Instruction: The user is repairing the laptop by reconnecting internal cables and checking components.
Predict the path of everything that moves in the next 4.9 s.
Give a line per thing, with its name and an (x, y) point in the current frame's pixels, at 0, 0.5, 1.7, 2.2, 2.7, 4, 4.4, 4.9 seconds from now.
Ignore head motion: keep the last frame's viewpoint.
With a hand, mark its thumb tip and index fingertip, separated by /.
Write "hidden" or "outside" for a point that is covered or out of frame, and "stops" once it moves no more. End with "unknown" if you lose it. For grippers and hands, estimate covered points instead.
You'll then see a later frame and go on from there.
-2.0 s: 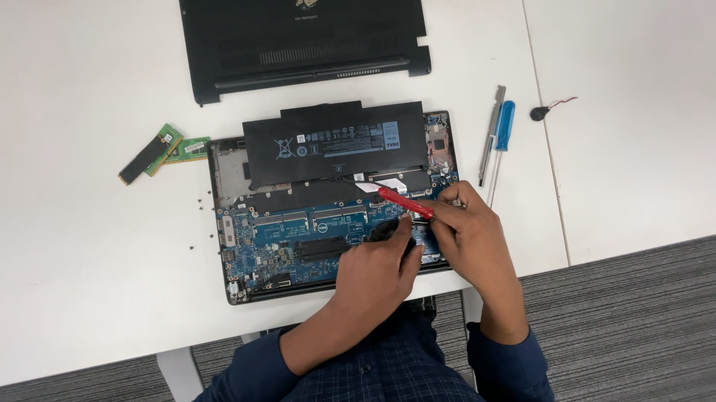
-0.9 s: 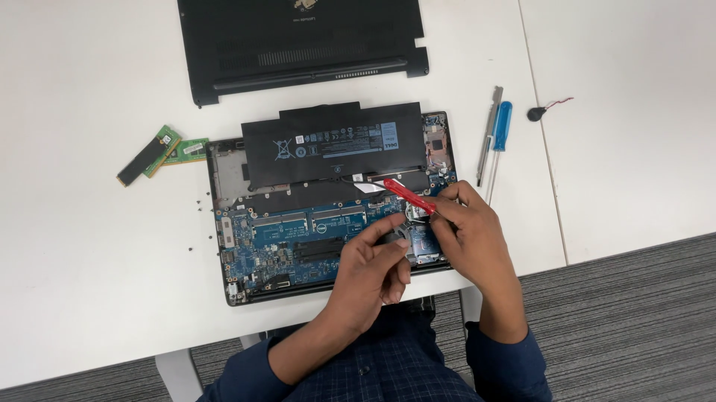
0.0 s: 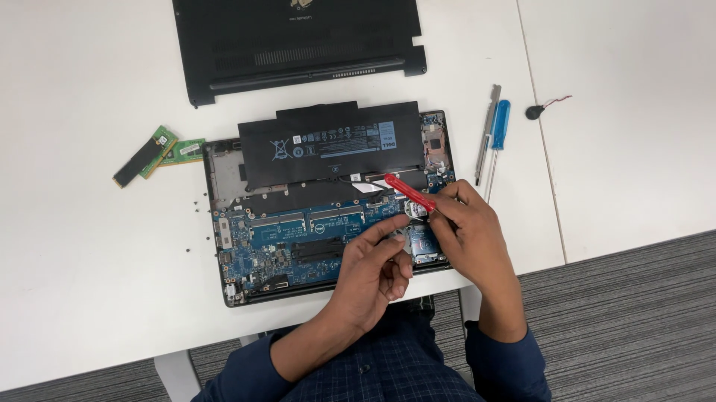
red-handled screwdriver: (431, 208) (432, 207) (434, 207) (433, 205) (506, 198) (481, 195) stops
left hand: (398, 235)/(410, 221) (396, 233)/(409, 219) (411, 214)/(416, 227) (406, 215)/(395, 231) (401, 213)/(391, 233) stops
right hand: (434, 215)/(419, 194) (435, 216)/(422, 197) (434, 213)/(431, 194) (433, 210)/(436, 202) (477, 196)/(468, 196) (454, 194)/(445, 195) stops

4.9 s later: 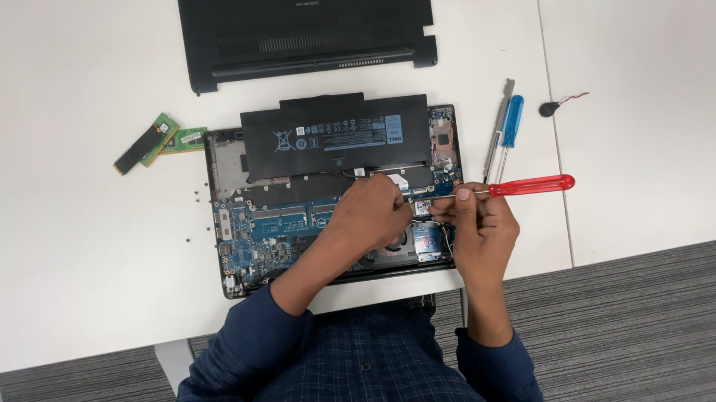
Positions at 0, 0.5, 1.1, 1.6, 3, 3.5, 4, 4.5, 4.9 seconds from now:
red-handled screwdriver: (491, 191) (489, 190) (484, 185) (480, 182) (472, 181) (487, 194) (497, 195) (526, 173) (489, 167)
thin black and white antenna cables: (431, 221) (430, 220) (431, 222) (431, 222) (432, 222) (433, 220) (431, 220) (429, 220) (433, 236)
left hand: (403, 210)/(397, 230) (408, 208)/(396, 231) (417, 241)/(410, 214) (419, 241)/(413, 214) (427, 253)/(415, 218) (424, 244)/(415, 211) (413, 222)/(406, 198) (416, 206)/(418, 204) (423, 224)/(431, 223)
right hand: (464, 190)/(455, 190) (459, 190)/(454, 190) (451, 187)/(450, 186) (449, 186)/(450, 186) (445, 184)/(446, 185) (455, 191)/(452, 190) (464, 190)/(460, 186) (502, 181)/(503, 193) (480, 185)/(490, 193)

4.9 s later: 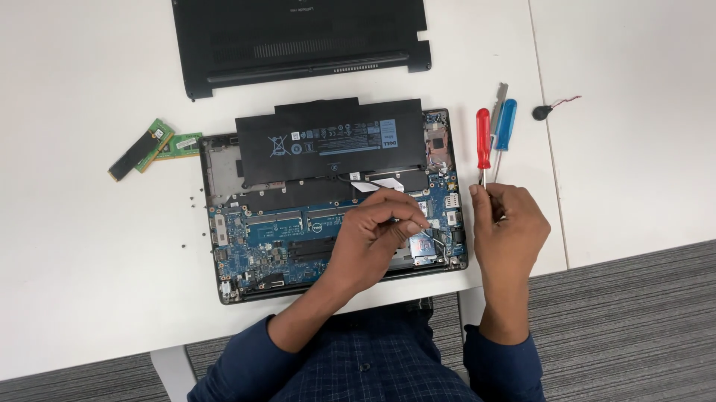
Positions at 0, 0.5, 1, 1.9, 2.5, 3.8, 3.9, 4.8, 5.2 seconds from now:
red-handled screwdriver: (483, 168) (467, 173) stops
thin black and white antenna cables: (430, 237) (433, 246) (423, 235) (421, 227) (418, 225) (425, 231) (425, 232) (415, 222) (418, 221)
left hand: (419, 225)/(426, 224) (418, 226)/(424, 245) (408, 208)/(413, 202) (400, 207)/(411, 201) (399, 208)/(412, 194) (421, 234)/(425, 221) (417, 232)/(420, 230) (396, 209)/(412, 213) (394, 209)/(408, 212)
right hand: (474, 186)/(485, 193) (466, 192)/(476, 195) (449, 204)/(456, 192) (433, 225)/(428, 206) (432, 223)/(420, 199) (443, 222)/(435, 201) (446, 220)/(437, 199) (409, 225)/(420, 202) (411, 221)/(417, 209)

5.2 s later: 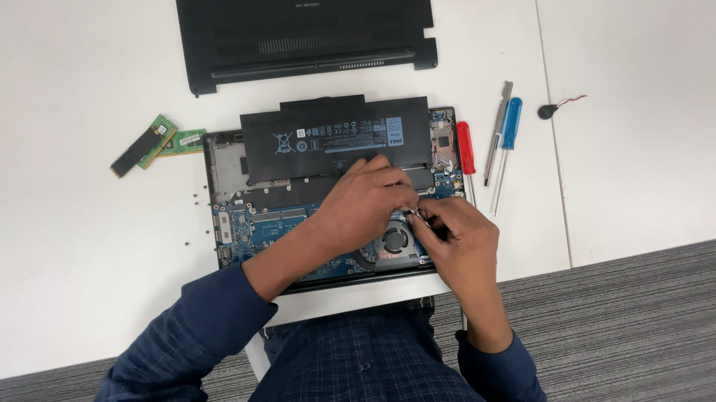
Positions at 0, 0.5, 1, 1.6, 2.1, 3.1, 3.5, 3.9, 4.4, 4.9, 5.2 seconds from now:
right hand: (413, 218)/(419, 205) (431, 209)/(431, 201) (428, 216)/(422, 202) (423, 219)/(416, 203) (436, 213)/(424, 197) stops

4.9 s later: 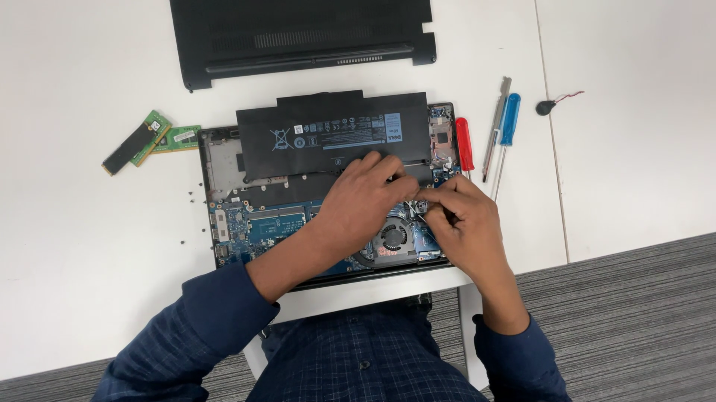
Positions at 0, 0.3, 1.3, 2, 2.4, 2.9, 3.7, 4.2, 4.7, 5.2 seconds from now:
left hand: (391, 195)/(412, 195) (388, 198)/(409, 197) (398, 201)/(404, 200) (398, 200)/(401, 193) (390, 204)/(396, 193) (390, 207)/(399, 184) (389, 206)/(403, 189) stops
right hand: (433, 208)/(418, 194) (434, 209)/(417, 196) (424, 229)/(411, 203) (430, 216)/(425, 201) (427, 218)/(423, 204) (425, 201)/(421, 191) (427, 206)/(419, 194) (426, 206)/(417, 192) (425, 207)/(415, 195) (422, 218)/(414, 200)

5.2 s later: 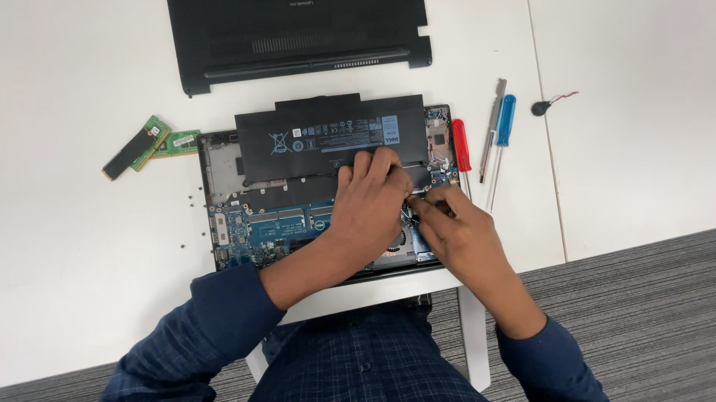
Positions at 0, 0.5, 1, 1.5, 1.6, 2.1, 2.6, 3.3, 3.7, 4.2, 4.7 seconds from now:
blue-handled screwdriver: (501, 146) (501, 146) (501, 146) (501, 146) (501, 146) (502, 146) (501, 144) (514, 192) (482, 225) (461, 252) (477, 222)
right hand: (420, 218)/(411, 200) (431, 228)/(414, 204) (425, 212)/(418, 200) (423, 214)/(424, 204) (430, 211)/(432, 200) (469, 195)/(483, 199) (490, 177)/(506, 190) (459, 192)/(456, 187) (435, 214)/(431, 207) (423, 228)/(420, 216) (435, 210)/(433, 203)

